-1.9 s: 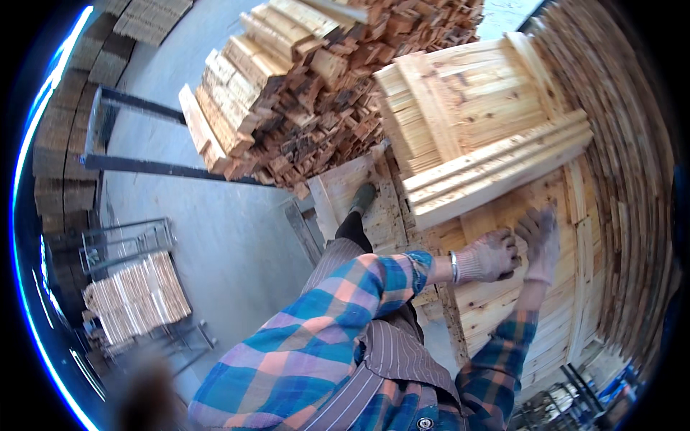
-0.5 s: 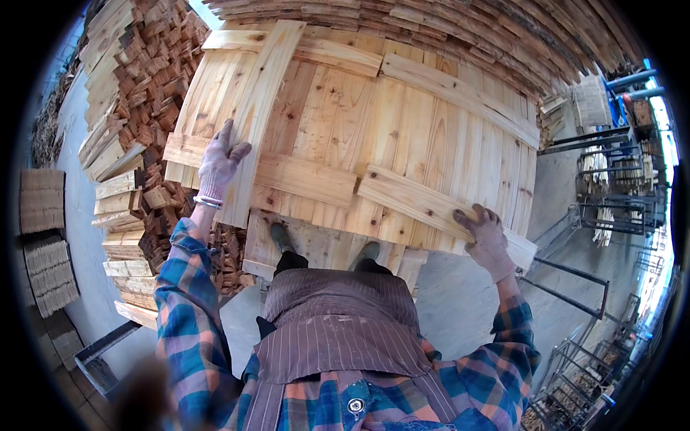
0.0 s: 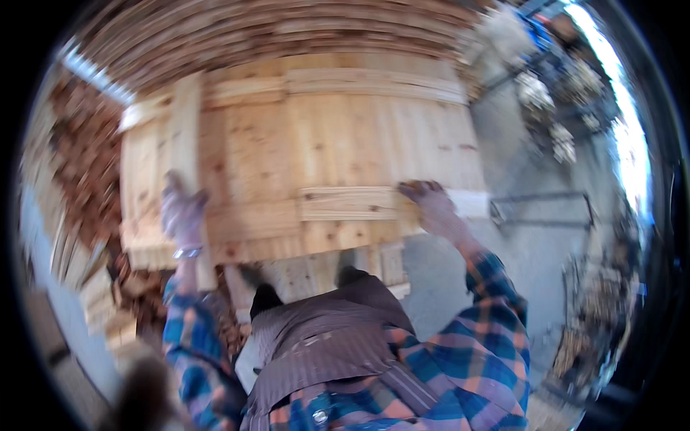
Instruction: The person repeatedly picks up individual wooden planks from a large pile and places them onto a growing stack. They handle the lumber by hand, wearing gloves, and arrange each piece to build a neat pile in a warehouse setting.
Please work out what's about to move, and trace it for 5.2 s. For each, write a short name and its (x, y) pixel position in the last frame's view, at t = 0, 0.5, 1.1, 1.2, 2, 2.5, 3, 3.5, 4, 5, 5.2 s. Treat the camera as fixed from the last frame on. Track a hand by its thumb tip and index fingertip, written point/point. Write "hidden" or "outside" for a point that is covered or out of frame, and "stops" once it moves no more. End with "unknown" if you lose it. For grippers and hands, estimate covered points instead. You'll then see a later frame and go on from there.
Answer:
pale wooden plank: (187, 167) (200, 167) (154, 165) (139, 168) (153, 165) (159, 170) (135, 182) stops
pale wooden plank: hidden hidden (214, 166) (219, 161) (182, 160) (189, 149) (150, 182) (149, 174) stops
thick bundle of wooden planks: hidden hidden hidden hidden hidden (106, 297) (106, 297) (105, 294) (109, 297) (128, 297) (132, 306)
left hand: (208, 190)/(174, 170) (215, 188)/(184, 169) (166, 175)/(155, 161) (152, 178)/(132, 163) (148, 169)/(147, 174) (153, 166)/(152, 169) (148, 300)/(145, 300) (122, 292)/(132, 300) (126, 300)/(136, 305) (158, 337)/(156, 330) (157, 342)/(161, 334)
right hand: (426, 212)/(406, 190) (307, 201)/(313, 169) (214, 146)/(218, 140) (221, 161)/(224, 144) (176, 159)/(182, 144) (180, 157)/(185, 147) (137, 194)/(135, 165) (117, 257)/(122, 233) (124, 273)/(127, 266) (151, 298)/(157, 289) (155, 302)/(165, 298)

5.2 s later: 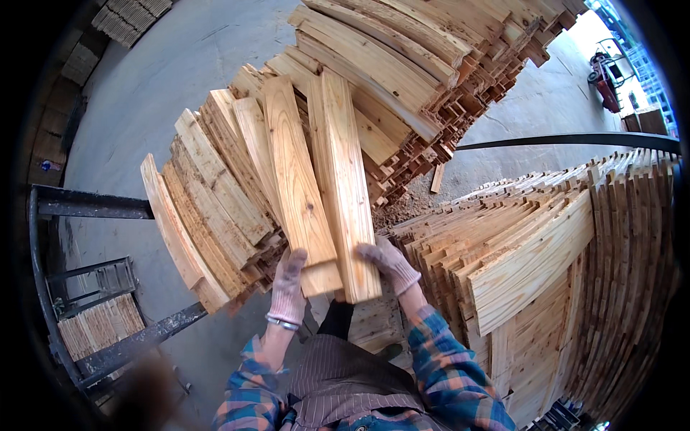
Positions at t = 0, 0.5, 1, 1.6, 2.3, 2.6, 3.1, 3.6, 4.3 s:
thick bundle of wooden planks: (318, 185) (328, 247) (354, 268) (448, 240) (618, 335) (579, 359) (532, 344) (533, 340) (537, 360)
left hand: (296, 269)/(295, 250) (309, 289)/(314, 265) (319, 296)/(333, 284) (402, 368)/(391, 301) (568, 352)/(574, 337) (559, 380)/(570, 348) (537, 329)/(531, 312) (527, 295)/(541, 266) (519, 351)/(541, 331)
right hand: (358, 251)/(354, 248) (343, 282)/(340, 258) (380, 303)/(365, 284) (475, 406)/(486, 337) (569, 377)/(574, 354) (563, 380)/(560, 349) (542, 357)/(532, 346) (536, 365)/(541, 367) (538, 390)/(544, 377)

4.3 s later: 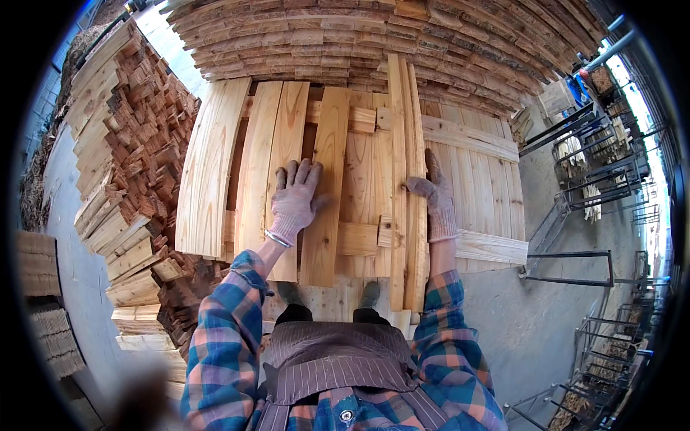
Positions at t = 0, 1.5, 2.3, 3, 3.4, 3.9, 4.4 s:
pale wooden plank: (199, 165) (215, 166) (213, 166) (212, 164) (204, 163) stops
thick bundle of wooden planks: (329, 183) (320, 190) (315, 181) (327, 183) (330, 182) (320, 180) (333, 172)
left hand: (327, 197)/(316, 164) (208, 167)/(193, 169) (203, 169)/(191, 169) (206, 170)/(194, 172) (226, 273)/(214, 259) (281, 279)/(270, 273) (305, 249)/(320, 259)
right hand: (401, 181)/(419, 159) (373, 190)/(382, 167) (365, 183)/(398, 154) (402, 176)/(411, 161) (396, 177)/(402, 159) (395, 166)/(398, 152) (406, 165)/(407, 150)

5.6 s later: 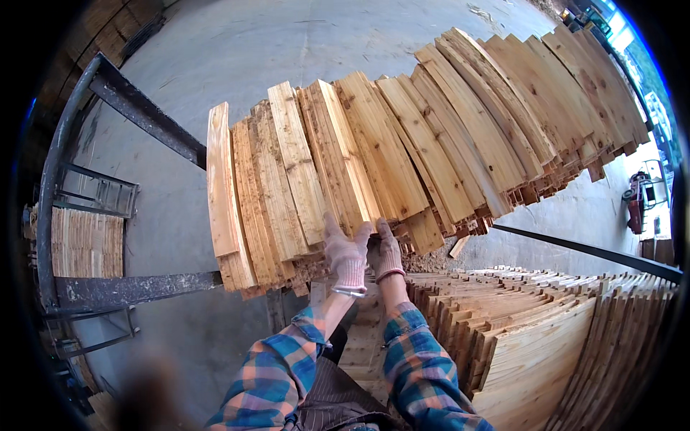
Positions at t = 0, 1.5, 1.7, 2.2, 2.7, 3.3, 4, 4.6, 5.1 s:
small bundle of wooden planks: (345, 156) outside outside outside outside outside outside outside outside
left hand: (368, 230)/(329, 220) outside outside outside outside outside outside outside outside
right hand: (378, 226)/(369, 234) outside outside outside outside outside outside outside outside

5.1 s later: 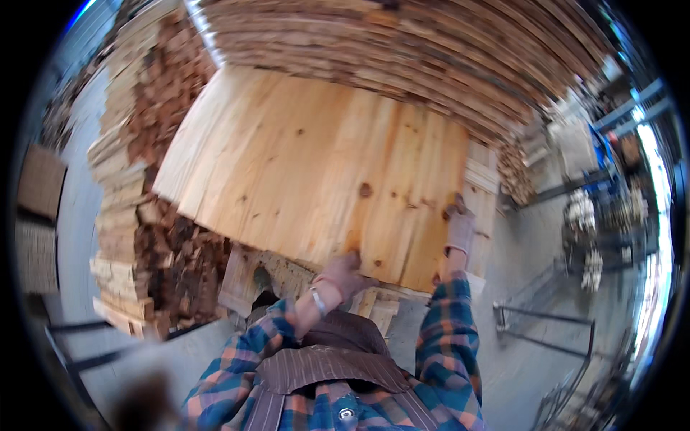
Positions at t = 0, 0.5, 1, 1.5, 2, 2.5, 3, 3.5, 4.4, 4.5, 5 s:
pinkish wooden plank: hidden (109, 313) (109, 313) (114, 312) (114, 312) (135, 279) (208, 177) (221, 172) (211, 174) stops
left hand: (376, 278)/(371, 266) (292, 285)/(298, 285) (146, 306)/(142, 318) (140, 319)/(129, 329) (138, 317)/(128, 328) (206, 302)/(189, 296) (222, 282)/(221, 272) (217, 294)/(216, 294) (141, 285)/(156, 284) (139, 285)/(146, 295) (146, 270)/(129, 272)
right hand: (454, 207)/(454, 200) (453, 200)/(458, 190) (164, 258)/(149, 242) (180, 278)/(174, 268) (181, 280)/(175, 271) (147, 294)/(153, 283) (247, 208)/(235, 176) (249, 203)/(235, 174) (150, 247)/(159, 250) (149, 252)/(161, 253) (166, 197)/(171, 185)

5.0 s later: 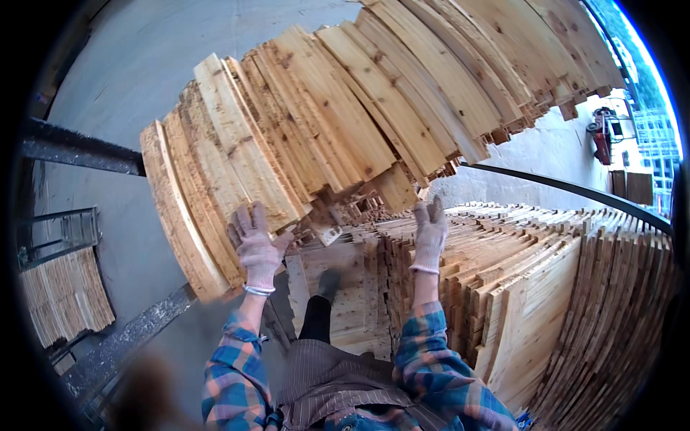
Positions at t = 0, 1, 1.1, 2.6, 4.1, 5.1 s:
bundle of knotty wooden planks: (323, 113) (319, 114) (309, 114) (354, 281) (529, 388) (506, 384)
left hand: (291, 233)/(258, 201) (304, 185)/(292, 172) (271, 165)/(275, 155) (324, 318)/(336, 288) (535, 390)/(546, 372) (517, 356)/(533, 321)
right hand: (419, 205)/(432, 196) (382, 222)/(385, 212) (393, 205)/(385, 190) (400, 354)/(404, 297) (526, 410)/(537, 404) (495, 426)/(504, 417)

